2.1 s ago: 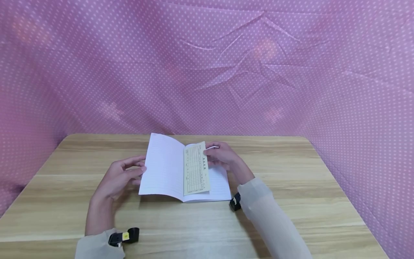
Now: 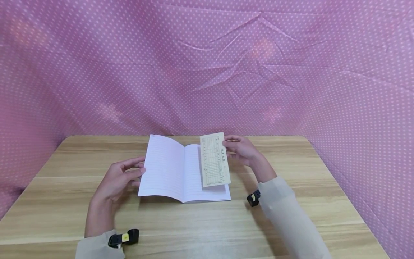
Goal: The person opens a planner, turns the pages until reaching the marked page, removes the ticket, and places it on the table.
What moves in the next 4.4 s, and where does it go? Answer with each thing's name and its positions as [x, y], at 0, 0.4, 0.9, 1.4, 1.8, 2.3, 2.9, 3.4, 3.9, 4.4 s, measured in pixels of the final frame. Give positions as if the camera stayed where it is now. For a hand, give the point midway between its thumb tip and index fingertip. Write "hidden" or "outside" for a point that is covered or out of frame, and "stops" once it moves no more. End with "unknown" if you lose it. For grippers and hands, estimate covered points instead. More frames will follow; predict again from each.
white lined notebook: [184, 171] [185, 172] [184, 172] [184, 172] [184, 171] [186, 171] [190, 171] [195, 170] [201, 171] [205, 171]
pale yellow paper ticket: [215, 160] [220, 158] [227, 158] [233, 158] [240, 158] [243, 159] [246, 161] [246, 162] [248, 164] [250, 165]
left hand: [143, 164] [143, 164] [143, 164] [143, 164] [142, 164] [150, 158] [159, 157] [170, 156] [180, 159] [188, 161]
right hand: [219, 142] [224, 141] [232, 142] [238, 142] [244, 142] [248, 144] [249, 146] [249, 147] [250, 148] [252, 150]

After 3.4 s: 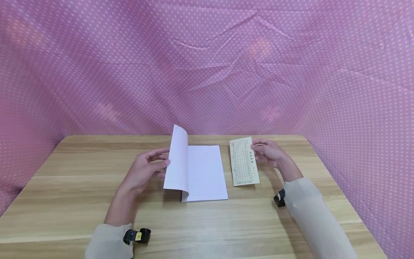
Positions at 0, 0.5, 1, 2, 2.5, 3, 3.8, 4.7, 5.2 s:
white lined notebook: [192, 169] [198, 170] [202, 171] stops
left hand: [167, 156] [177, 159] [185, 161] [199, 163] [206, 164] [212, 165] [214, 166] [219, 172] [221, 173]
right hand: [247, 146] [248, 147] [249, 149] [251, 152] stops

